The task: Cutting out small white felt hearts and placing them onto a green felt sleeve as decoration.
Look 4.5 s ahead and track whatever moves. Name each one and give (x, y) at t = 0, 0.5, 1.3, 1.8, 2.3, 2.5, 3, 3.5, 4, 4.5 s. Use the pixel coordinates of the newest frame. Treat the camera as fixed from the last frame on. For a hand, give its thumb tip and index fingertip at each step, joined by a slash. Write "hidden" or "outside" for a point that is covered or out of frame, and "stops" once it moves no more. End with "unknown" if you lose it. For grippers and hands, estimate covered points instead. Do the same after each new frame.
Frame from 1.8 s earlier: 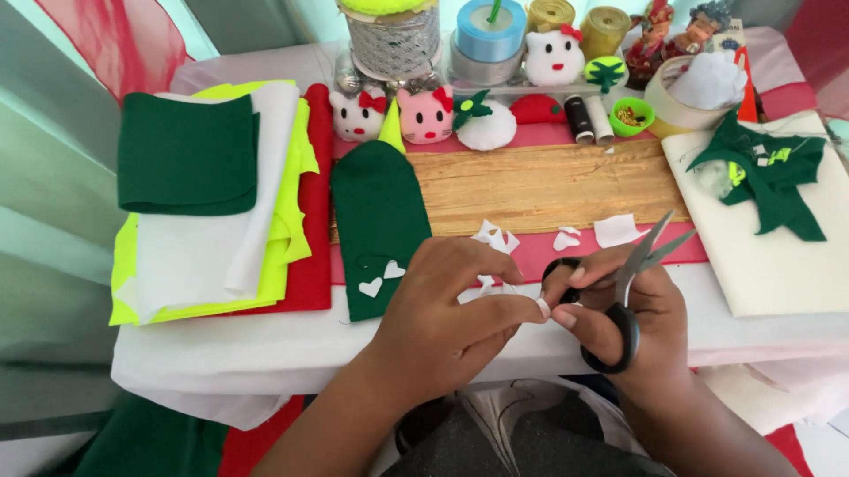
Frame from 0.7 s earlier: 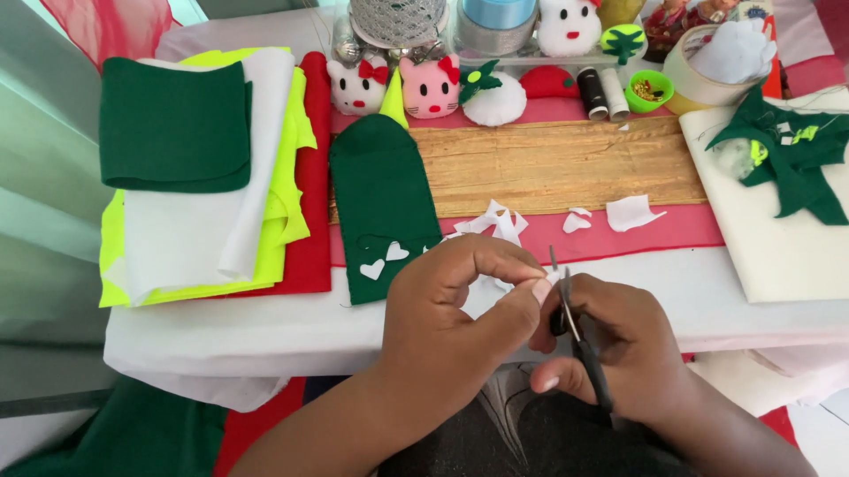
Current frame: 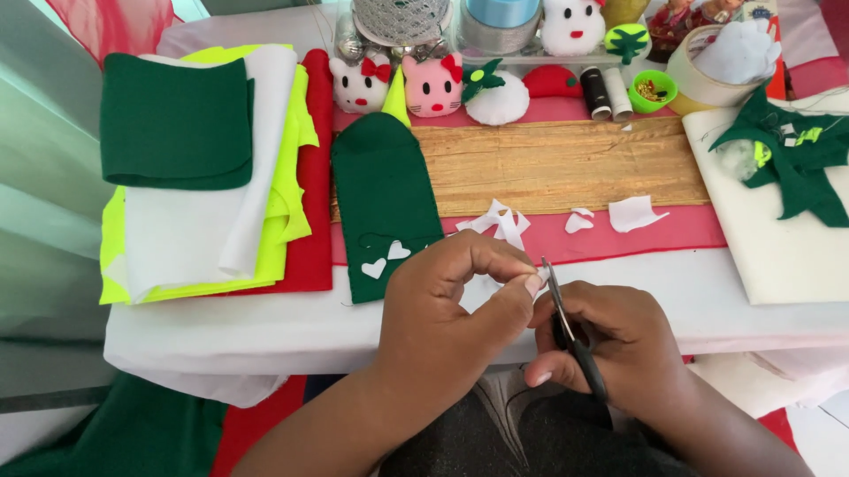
black-handled scissors: (569, 337) (569, 329) (581, 325) (582, 324) (574, 326) (571, 324) (568, 320) (565, 319) (563, 320) (570, 321)
small white felt heart: (543, 274) (536, 277) (544, 272) (547, 274) (539, 279) (537, 278) (529, 273) stops
left hand: (522, 285)/(521, 286) (517, 282)/(516, 285) (534, 276)/(530, 216) (538, 283)/(520, 212) (532, 288)/(516, 207) (529, 290)/(513, 202) (524, 282)/(500, 203) (521, 277)/(498, 205) (515, 275)/(495, 203) (516, 280)/(500, 209)
right hand: (531, 377)/(540, 332) (527, 370)/(540, 327) (544, 369)/(550, 325) (556, 378)/(552, 329) (548, 372)/(553, 337) (543, 369)/(541, 329) (535, 364)/(547, 326) (532, 366)/(546, 325) (529, 365)/(545, 326) (539, 367)/(547, 327)

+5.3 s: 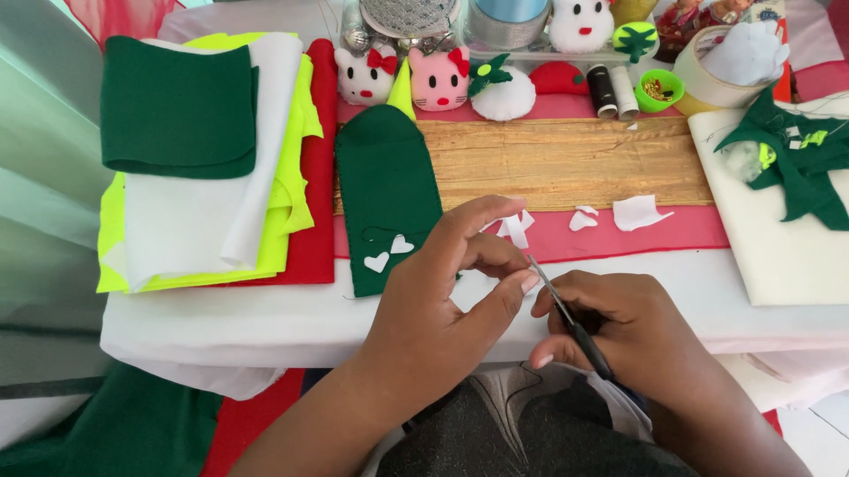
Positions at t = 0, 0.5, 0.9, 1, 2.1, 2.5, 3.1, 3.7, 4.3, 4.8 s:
black-handled scissors: (569, 318) (617, 280) (613, 283) (612, 283) (620, 283) (614, 287) (648, 288) (665, 301) (566, 318) (565, 317)
small white felt heart: (535, 274) (522, 267) (384, 191) (395, 210) (528, 275) (554, 309) (571, 292) (580, 285) (552, 267) (548, 257)
left hand: (530, 281)/(515, 207) (516, 274)/(523, 230) (372, 199)/(396, 177) (373, 221)/(408, 179) (518, 298)/(533, 290) (551, 319)/(565, 261) (570, 307)/(570, 261) (573, 298)/(560, 256) (536, 270)/(499, 228) (532, 260)/(497, 218)
right hand: (528, 361)/(548, 321) (582, 310)/(579, 281) (575, 317)/(574, 287) (573, 316)/(573, 289) (559, 298)/(579, 269) (561, 311)/(573, 280) (582, 295)/(614, 277) (589, 294)/(635, 281) (536, 365)/(535, 320) (537, 364)/(537, 324)

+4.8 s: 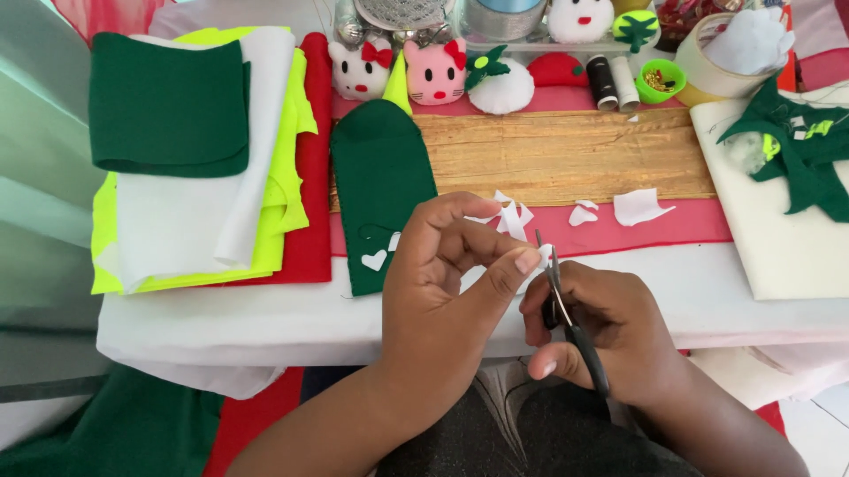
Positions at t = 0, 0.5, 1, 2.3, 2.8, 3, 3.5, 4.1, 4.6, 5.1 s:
black-handled scissors: (564, 315) (561, 315) (561, 315) (567, 311) (607, 286) (597, 290) (566, 304) (559, 322) (554, 317) (552, 316)
small white felt heart: (545, 256) (543, 260) (542, 260) (538, 262) (540, 263) (539, 265) (520, 261) (528, 263) (522, 263) (519, 264)
left hand: (529, 259)/(493, 216) (528, 264)/(495, 220) (525, 266)/(497, 221) (524, 262)/(498, 225) (525, 270)/(505, 230) (527, 275)/(507, 226) (508, 267)/(480, 209) (515, 270)/(481, 194) (509, 271)/(472, 183) (503, 269)/(470, 181)
right hand: (535, 364)/(536, 323) (528, 360)/(536, 324) (527, 360)/(537, 322) (538, 364)/(537, 322) (551, 315)/(557, 285) (545, 319)/(554, 290) (518, 338)/(531, 310) (527, 369)/(531, 328) (525, 366)/(531, 326) (521, 362)/(531, 326)

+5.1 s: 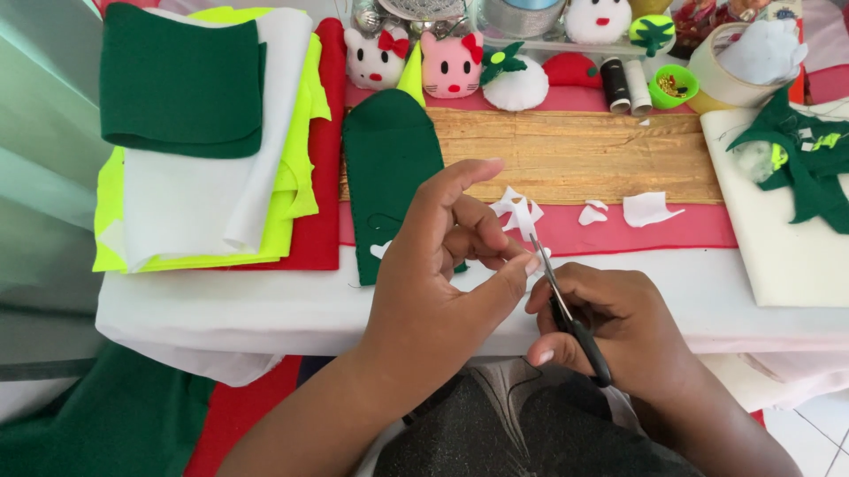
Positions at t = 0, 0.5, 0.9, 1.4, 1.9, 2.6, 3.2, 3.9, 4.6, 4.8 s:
black-handled scissors: (565, 311) (564, 310) (562, 312) (649, 272) (640, 271) (622, 264) (634, 263) (624, 266) stops
small white felt heart: (541, 256) (540, 255) (539, 255) (551, 265) (565, 270) (557, 287) (500, 233) (434, 171) (394, 195) (394, 195)
left hand: (523, 261)/(496, 170) (519, 260)/(495, 172) (520, 259)/(494, 174) (542, 269)/(523, 194) (558, 275)/(554, 231) (558, 298)/(563, 271) (528, 263)/(543, 247) (418, 176)/(445, 156) (363, 198)/(386, 177) (367, 193)/(388, 187)
right hand: (533, 356)/(542, 321) (530, 355)/(541, 319) (530, 363)/(535, 316) (578, 294)/(606, 260) (572, 283)/(609, 260) (567, 292)/(588, 259) (572, 290)/(589, 257) (568, 297)/(581, 266) (566, 296)/(575, 266) (564, 296)/(574, 269)

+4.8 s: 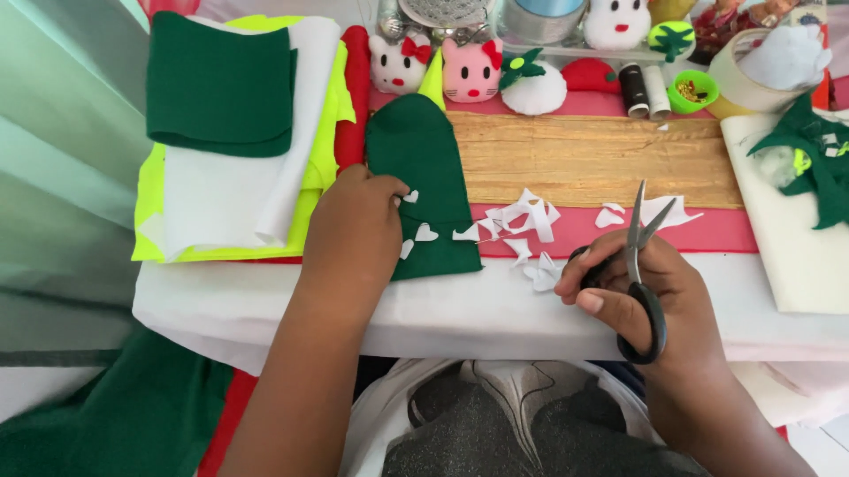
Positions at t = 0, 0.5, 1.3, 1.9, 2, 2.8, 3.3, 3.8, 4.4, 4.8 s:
black-handled scissors: (631, 270) (628, 270) (625, 275) (623, 273) (623, 270) (653, 265) (676, 270) (659, 271) (681, 274) (682, 286)
small white felt heart: (411, 196) (411, 196) (413, 198) (430, 199) (472, 231) (572, 280) (591, 272) (578, 285) (591, 271) (596, 273)
left hand: (386, 194)/(406, 189) (386, 196)/(402, 188) (384, 197)/(406, 199) (424, 201)/(425, 211) (459, 230)/(462, 240) (565, 307)/(562, 284) (585, 282)/(579, 281) (569, 295)/(567, 296) (594, 290)/(586, 287) (592, 281)/(583, 287)
right hand: (577, 296)/(587, 269) (571, 294)/(580, 271) (569, 299)/(579, 274) (562, 296)/(578, 271) (563, 293)/(580, 266) (582, 283)/(616, 262) (600, 277)/(646, 255) (589, 287)/(622, 266) (606, 276)/(648, 260) (606, 282)/(648, 268)

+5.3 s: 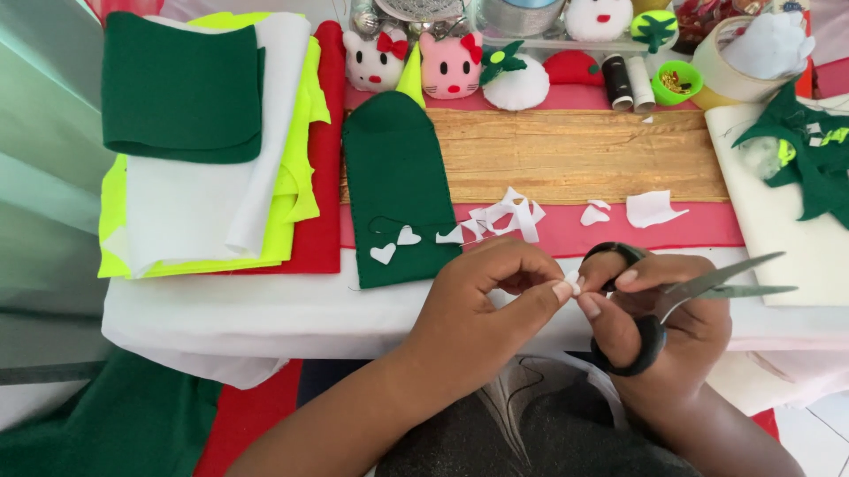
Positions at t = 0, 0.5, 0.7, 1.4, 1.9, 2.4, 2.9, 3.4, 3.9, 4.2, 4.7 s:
black-handled scissors: (666, 303) (616, 349) (610, 356) (604, 346) (600, 344) (598, 342) (600, 343) (665, 294) (649, 291) (651, 290) (658, 272)
small white felt heart: (574, 284) (564, 303) (567, 309) (567, 306) (562, 304) (560, 302) (559, 302) (569, 307) (571, 309) (570, 309) (542, 270)
left hand: (570, 287)/(560, 296) (550, 308)/(546, 318) (554, 318)/(550, 324) (555, 316)/(551, 321) (548, 313)/(545, 321) (546, 311)/(544, 316) (545, 309)/(543, 317) (559, 313)/(554, 324) (559, 319)/(555, 321) (558, 317)/(554, 321) (534, 280)/(533, 281)
right hand: (589, 298)/(631, 288) (565, 401)/(582, 336) (590, 420)/(578, 361) (597, 412)/(576, 364) (587, 405)/(575, 361) (578, 402)/(575, 358) (600, 409)/(573, 355) (594, 320)/(621, 288) (582, 316)/(605, 286) (586, 309)/(615, 287) (593, 284)/(625, 266)

